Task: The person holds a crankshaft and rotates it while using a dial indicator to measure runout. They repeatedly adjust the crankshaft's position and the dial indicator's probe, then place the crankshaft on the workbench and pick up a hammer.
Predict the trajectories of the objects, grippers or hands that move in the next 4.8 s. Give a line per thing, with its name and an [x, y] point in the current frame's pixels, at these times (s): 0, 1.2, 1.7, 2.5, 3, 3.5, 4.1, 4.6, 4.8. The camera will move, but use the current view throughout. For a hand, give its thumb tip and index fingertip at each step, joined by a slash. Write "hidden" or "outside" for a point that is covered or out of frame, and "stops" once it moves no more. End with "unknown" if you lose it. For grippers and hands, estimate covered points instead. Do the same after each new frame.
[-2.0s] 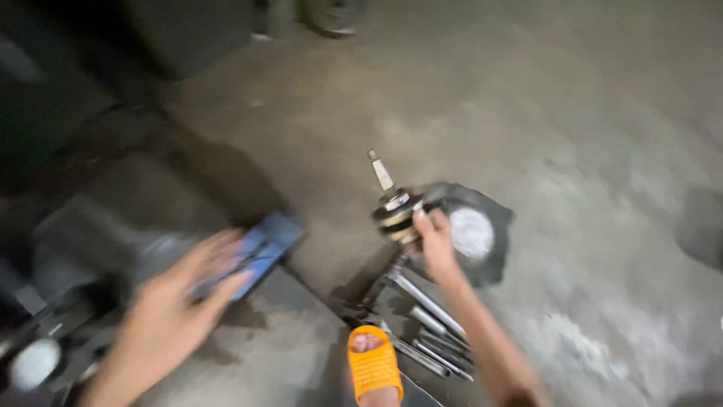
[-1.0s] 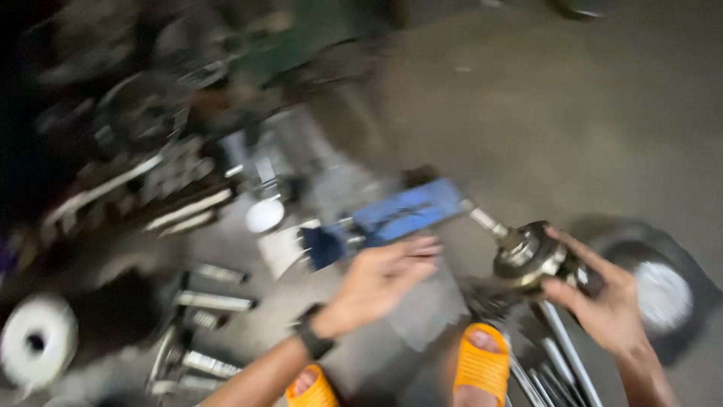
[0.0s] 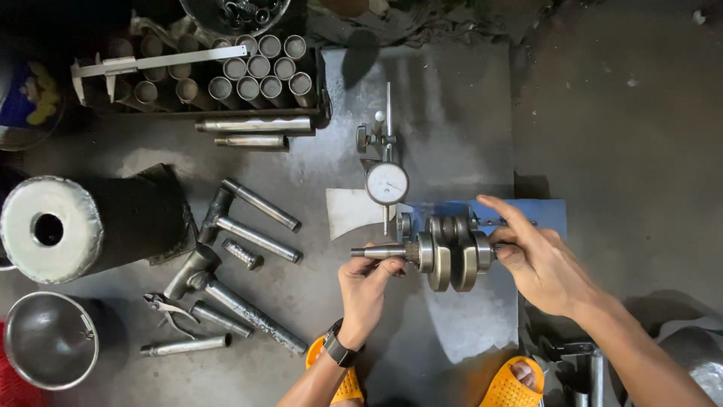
steel crankshaft with connecting rod: [454, 251] [441, 242] stops
left hand: [397, 263]/[398, 256] [419, 265]/[399, 224] [418, 268]/[396, 223] [418, 270]/[398, 224] [418, 269]/[397, 223] [416, 270]/[395, 225] [415, 273]/[394, 228] [414, 271]/[401, 239] [413, 271]/[402, 242]
right hand: [490, 249]/[481, 198] [499, 238]/[492, 243] [495, 256]/[490, 243] [499, 249]/[492, 244] [502, 247]/[489, 236] [501, 237]/[491, 244] [501, 247]/[488, 228] [493, 256]/[489, 235] [499, 241]/[487, 229]

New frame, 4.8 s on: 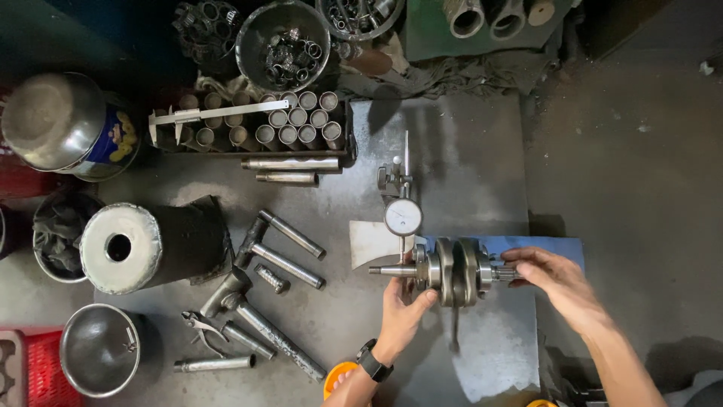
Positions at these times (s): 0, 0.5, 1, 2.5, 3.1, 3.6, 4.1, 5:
steel crankshaft with connecting rod: [456, 271] [458, 271] [461, 269] [481, 297] [478, 298] [476, 296] [477, 299] [478, 306]
left hand: [433, 296]/[422, 268] [433, 295]/[422, 267] [388, 230]/[364, 196] [396, 208]/[389, 160] stops
right hand: [517, 271]/[505, 258] [514, 278]/[510, 272] [527, 266]/[515, 265] [553, 290]/[537, 281] [539, 305]/[536, 282] [549, 287]/[533, 268] [535, 306]/[530, 286] [540, 308]/[536, 289]

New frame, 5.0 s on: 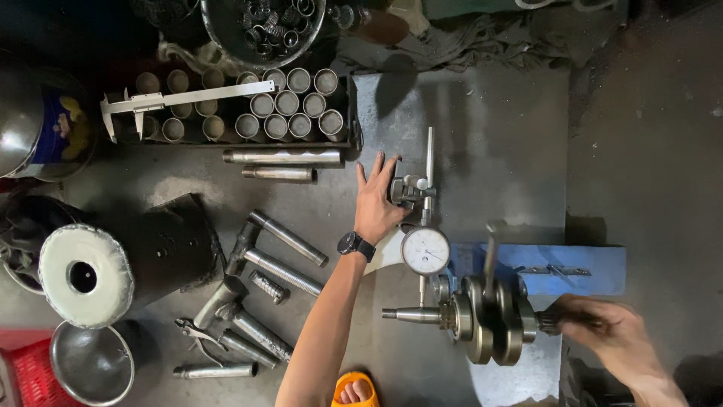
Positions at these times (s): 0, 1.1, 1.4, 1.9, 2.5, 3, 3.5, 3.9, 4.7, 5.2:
steel crankshaft with connecting rod: [494, 320] [493, 324] [491, 324] [492, 324] [490, 324] [482, 309] [470, 315] [468, 369] outside [217, 390]
left hand: [405, 210]/[399, 158] [408, 209]/[399, 160] [408, 209]/[399, 160] [405, 212]/[397, 161] [404, 211]/[398, 160] [404, 221]/[377, 164] [405, 313]/[410, 309] outside/[371, 390] outside [213, 402]/[225, 396]
right hand: [565, 331]/[561, 307] [562, 339]/[556, 314] [565, 347]/[558, 302] [575, 322]/[559, 304] [556, 346]/[557, 315] [576, 314]/[568, 276] [521, 334]/[515, 308] [562, 342]/[551, 287] [263, 400]/[233, 398] [232, 371]/[226, 363]

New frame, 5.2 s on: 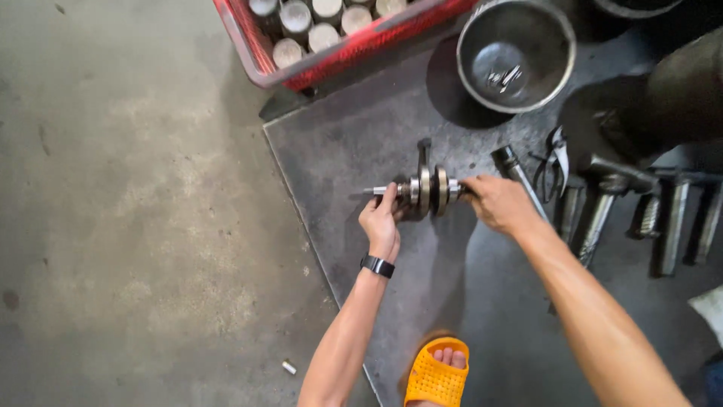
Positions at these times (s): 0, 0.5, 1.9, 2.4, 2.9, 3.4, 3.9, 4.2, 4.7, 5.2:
steel crankshaft with connecting rod: [430, 190] [447, 184] [448, 197] [448, 197] [448, 197] [448, 197] [448, 197] [448, 197] [448, 197] [439, 197]
short stubby metal punch: [647, 215] [647, 215] [647, 215] [647, 215] [647, 215] [647, 215] [629, 287] [534, 261] [420, 197] [439, 197]
dark plain steel bar: [569, 213] [569, 213] [569, 213] [569, 213] [569, 213] [569, 213] [569, 213] [594, 228] [633, 234] [532, 206]
left hand: [391, 186]/[389, 194] [402, 182]/[405, 185] [358, 190]/[373, 186] [361, 193]/[375, 190] [379, 197]/[388, 198] [499, 263]/[504, 258] [616, 310]/[638, 278] [541, 278]/[546, 263] [446, 206]/[439, 184] [455, 208]/[453, 187]
right hand: [465, 199]/[465, 187] [488, 192]/[485, 174] [405, 331]/[414, 352] [405, 335]/[417, 358] [406, 347]/[410, 354] [625, 281]/[636, 256] [648, 291]/[637, 275] [613, 253]/[612, 244] [615, 236]/[600, 246] [556, 224]/[528, 230]

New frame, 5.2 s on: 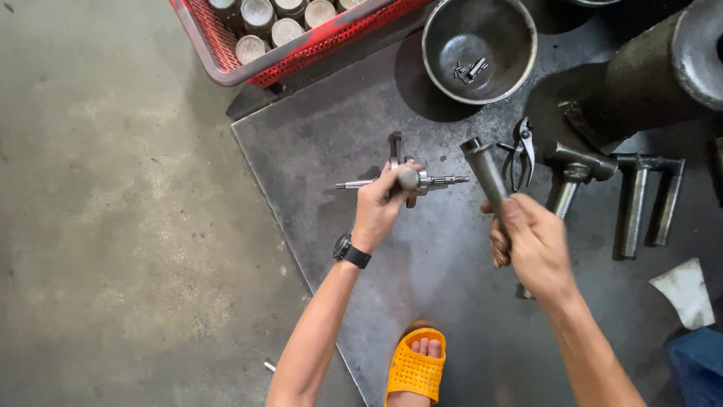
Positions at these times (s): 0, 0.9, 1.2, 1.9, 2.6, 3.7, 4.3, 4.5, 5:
steel crankshaft with connecting rod: [404, 181] [406, 181] [406, 181] [412, 212] outside outside outside outside outside
short stubby metal punch: [404, 181] [529, 234] [551, 195] stops
dark plain steel bar: [489, 184] [597, 238] [585, 229] [601, 246] stops
left hand: [420, 190]/[416, 170] [519, 242]/[537, 234] [536, 231]/[540, 212] [373, 205]/[384, 196] outside outside outside outside outside
right hand: [512, 201]/[486, 209] [586, 250]/[590, 258] [569, 248]/[589, 238] [424, 231]/[432, 200] outside outside outside outside outside

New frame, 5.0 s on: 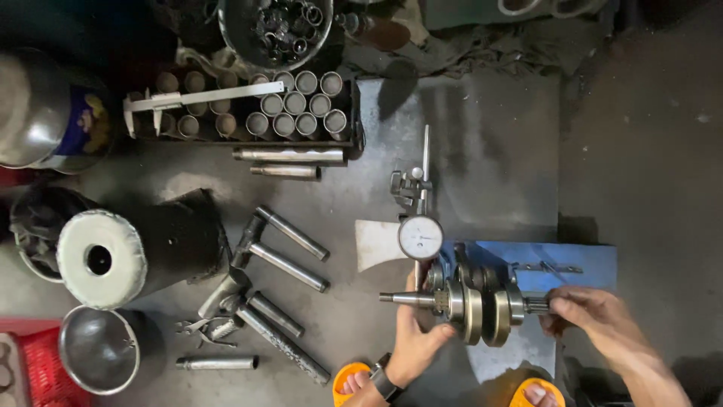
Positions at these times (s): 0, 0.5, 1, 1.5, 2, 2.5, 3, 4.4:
steel crankshaft with connecting rod: [483, 309] [482, 307] [482, 308] [478, 310] [475, 306] [451, 291] [439, 313] [477, 318]
left hand: [455, 331]/[424, 263] [458, 329]/[429, 265] [458, 332]/[429, 266] [455, 332]/[428, 266] [450, 330]/[422, 263] [393, 315]/[384, 277] [309, 324]/[307, 305] [414, 332]/[420, 329]
right hand: [556, 310]/[546, 312] [547, 324]/[542, 307] [550, 320]/[538, 288] [549, 311]/[537, 312] [537, 324]/[536, 269] [469, 250]/[482, 210] [458, 345]/[456, 338] [537, 346]/[533, 317]

